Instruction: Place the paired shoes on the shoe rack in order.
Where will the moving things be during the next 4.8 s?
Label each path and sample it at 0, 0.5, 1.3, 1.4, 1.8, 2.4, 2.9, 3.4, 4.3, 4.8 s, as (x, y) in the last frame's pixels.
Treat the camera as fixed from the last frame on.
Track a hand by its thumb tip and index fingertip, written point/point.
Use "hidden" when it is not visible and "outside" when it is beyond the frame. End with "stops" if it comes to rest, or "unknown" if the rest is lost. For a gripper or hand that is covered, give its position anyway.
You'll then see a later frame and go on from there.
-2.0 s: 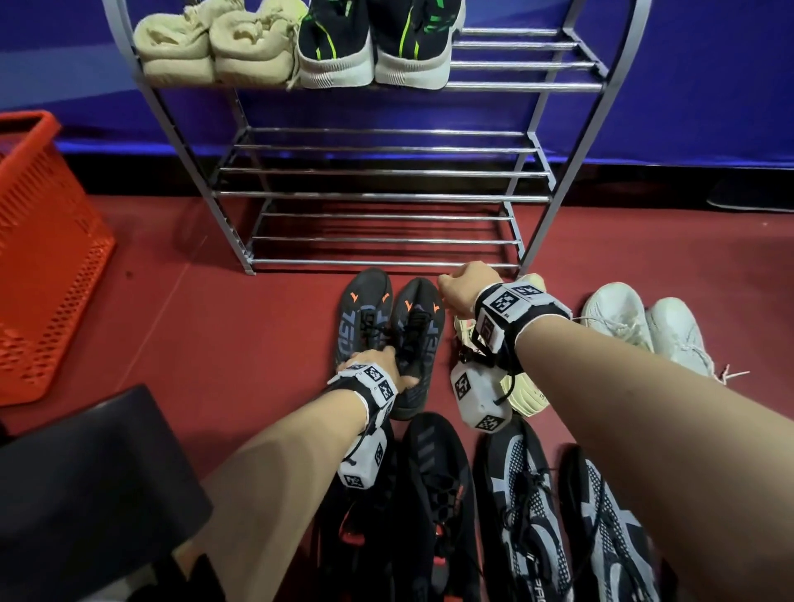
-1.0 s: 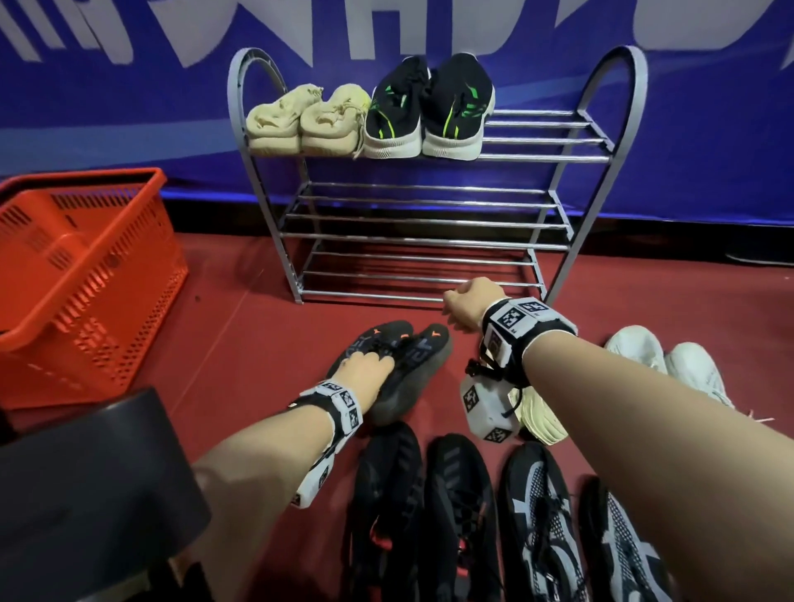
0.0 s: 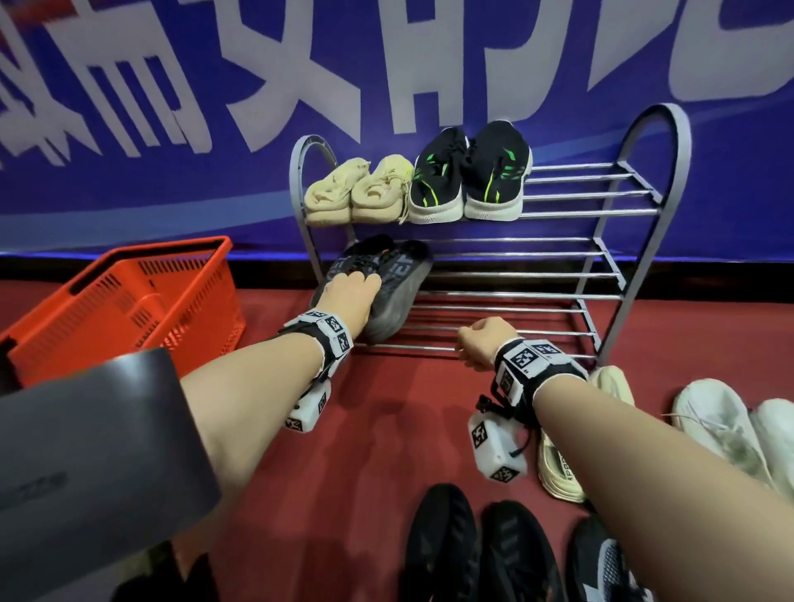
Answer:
dark grey sneaker pair with lettering: (376, 285) (382, 254) (388, 260) (387, 261) (384, 260) stops
cream patterned sneaker pair: (586, 434) (586, 434) (586, 434) (586, 434) (586, 434) (586, 434) (586, 434) (585, 432) (519, 343) (492, 295)
left hand: (360, 298)/(367, 280) (376, 256)/(381, 244) (424, 293)/(388, 273) (428, 296)/(386, 272) (425, 296)/(382, 285) (416, 306)/(369, 290) (469, 366)/(436, 345) (516, 457)/(499, 432) (456, 395)/(439, 388) (432, 354)/(421, 351)
right hand: (460, 332)/(453, 351) (471, 346)/(467, 358) (471, 352)/(464, 365) (471, 352)/(466, 365) (478, 353)/(472, 367) (485, 352)/(478, 365) (526, 370)/(529, 388) (553, 473)/(564, 415) (499, 415)/(511, 331) (458, 333)/(484, 288)

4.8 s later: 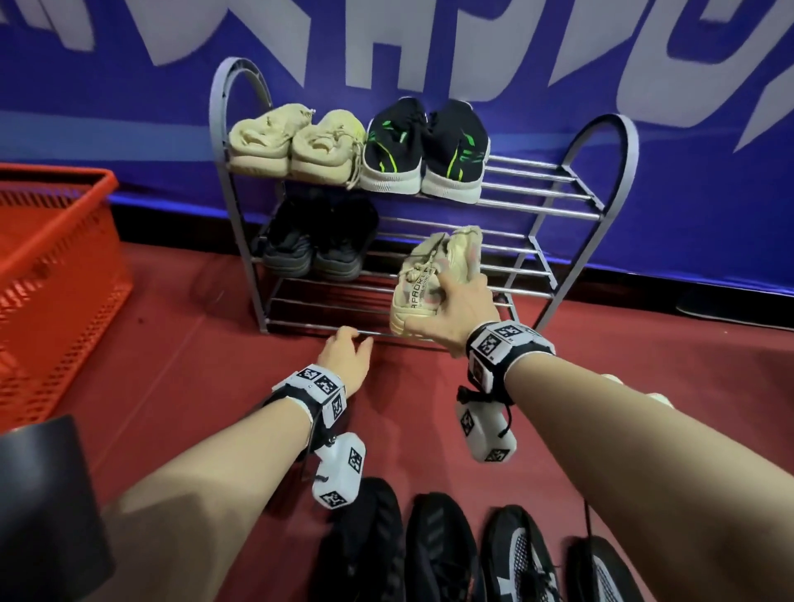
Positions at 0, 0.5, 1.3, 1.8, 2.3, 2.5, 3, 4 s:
cream patterned sneaker pair: (437, 281) (428, 264) (429, 255) stops
black sneaker pair with red heel tabs: (397, 549) (397, 549) (397, 549) (397, 549) (397, 549) (397, 549) outside (389, 535)
left hand: (370, 339)/(357, 334) (421, 304)/(404, 281) (404, 287)/(377, 262) (400, 285)/(394, 301) (409, 357)/(409, 369) (412, 464)/(393, 461) outside/(343, 502) (325, 504)/(321, 439)
right hand: (405, 319)/(434, 272) (422, 295)/(462, 250) (445, 278)/(467, 282) (447, 288)/(458, 282) (461, 333)/(462, 332) (458, 431)/(467, 439) (450, 593)/(461, 583) (454, 476)/(471, 493)

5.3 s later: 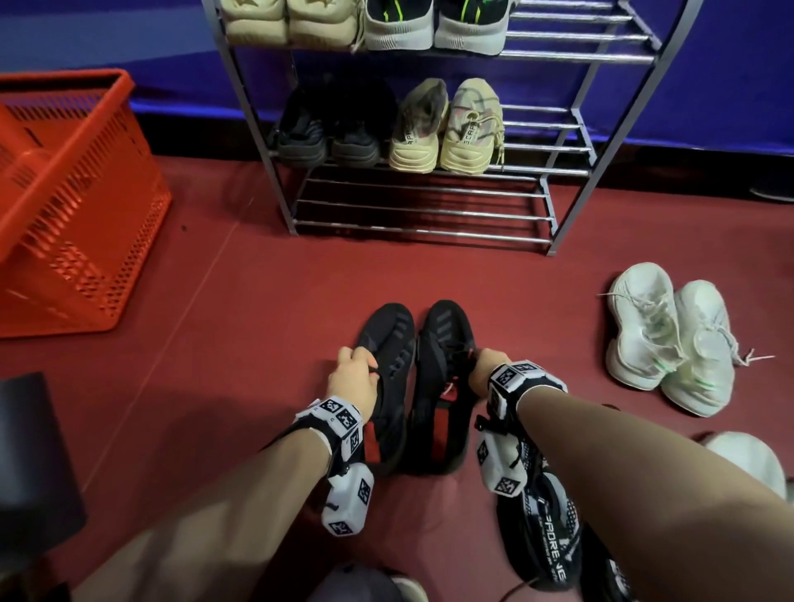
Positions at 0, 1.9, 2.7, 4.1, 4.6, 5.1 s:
black sneaker pair with red heel tabs: (413, 387) (386, 357) (349, 225) (338, 208) stops
left hand: (371, 372)/(372, 367) (378, 366)/(368, 362) (342, 220)/(334, 223) (312, 241)/(311, 244) (328, 262)/(314, 253) (392, 302)/(385, 302)
right hand: (473, 377)/(473, 378) (467, 343)/(476, 358) (420, 237)/(412, 263) (369, 251)/(378, 227) (378, 266)/(368, 239) (440, 287)/(442, 286)

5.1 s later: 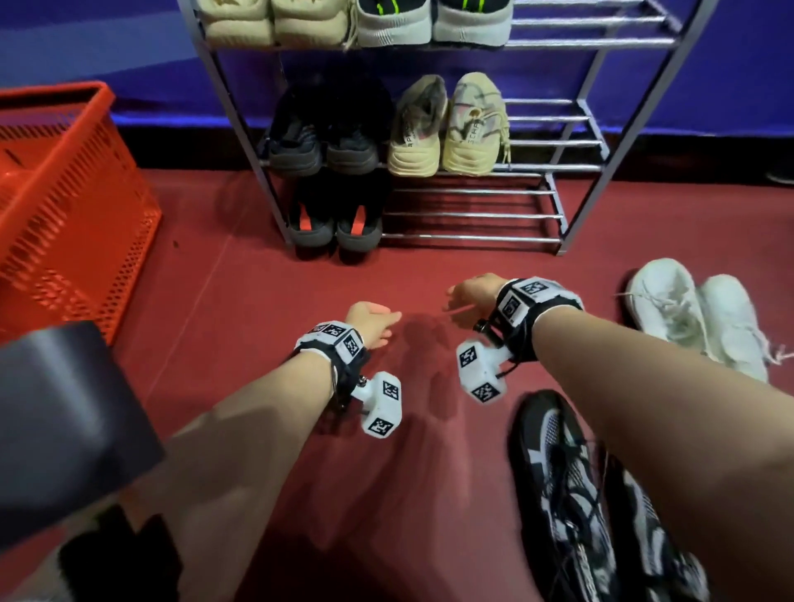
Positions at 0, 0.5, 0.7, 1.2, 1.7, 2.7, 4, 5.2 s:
black and white mesh sneaker pair: (595, 509) (595, 509) (580, 504) (549, 452) (465, 381) (466, 377) (450, 237) (427, 221)
left hand: (397, 313)/(388, 312) (541, 456)/(510, 428) (563, 491)/(504, 420) (516, 426)/(473, 398) (419, 378)/(395, 356) (446, 412)/(408, 369) (382, 365)/(367, 337) (382, 324)/(376, 295)
right hand: (446, 295)/(448, 294) (591, 464)/(611, 457) (623, 498)/(631, 474) (592, 441)/(606, 441) (481, 348)/(503, 373) (455, 401)/(485, 400) (452, 229)/(454, 231) (425, 203)/(440, 201)

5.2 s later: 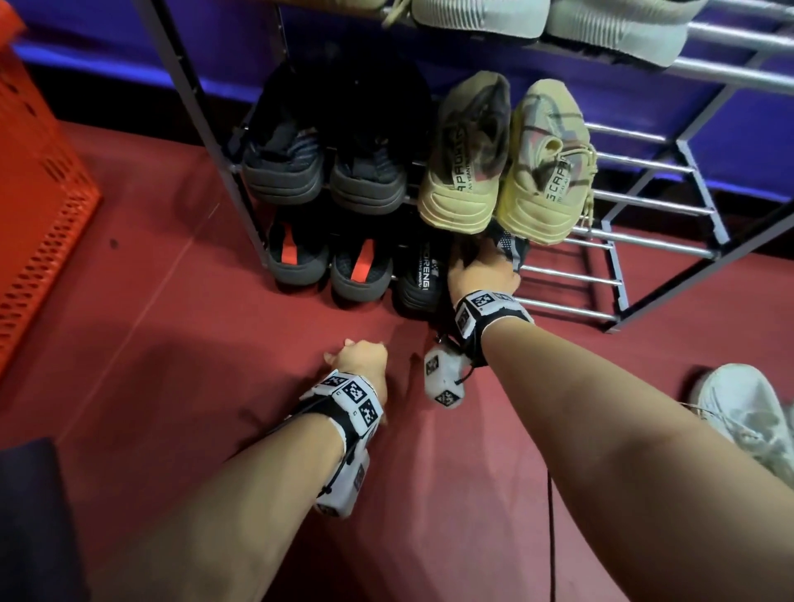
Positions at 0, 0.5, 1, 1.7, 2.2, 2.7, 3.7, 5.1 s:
white sneaker pair with green accents: (744, 416) (744, 416) (744, 416) (752, 467) (742, 470) (636, 416) (581, 416) outside
left hand: (377, 405)/(375, 356) (383, 428)/(378, 350) (379, 421)/(377, 360) (667, 425)/(661, 406) (577, 438)/(570, 416) (520, 404)/(517, 386) (505, 407)/(503, 387) outside
right hand: (456, 250)/(475, 246) (452, 301)/(500, 289) (493, 332)/(529, 318) outside (775, 550)/outside (659, 469)/(666, 452) (577, 458)/(586, 458) outside

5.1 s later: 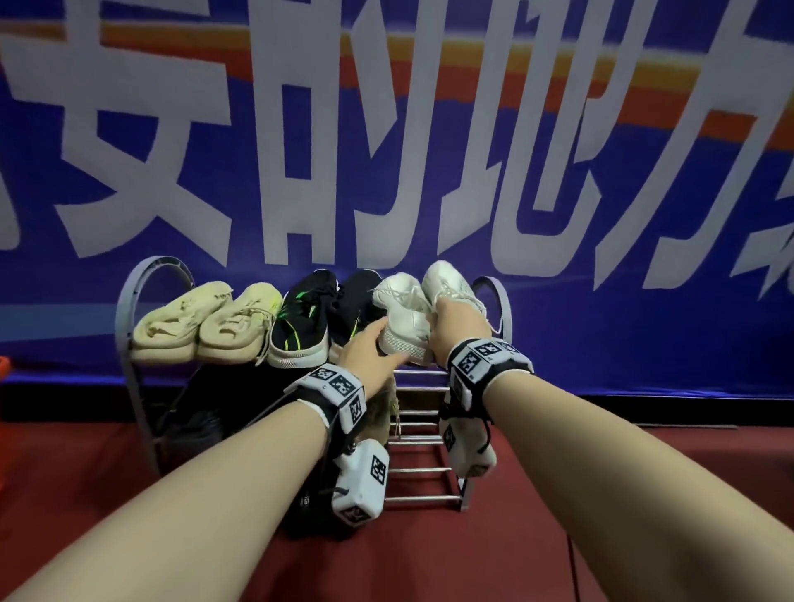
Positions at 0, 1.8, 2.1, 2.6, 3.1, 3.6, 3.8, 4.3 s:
white sneaker pair with green accents: (428, 310) (439, 334) stops
left hand: (417, 355)/(390, 320) outside outside outside outside outside outside outside
right hand: (431, 322)/(437, 316) outside outside outside outside outside outside outside

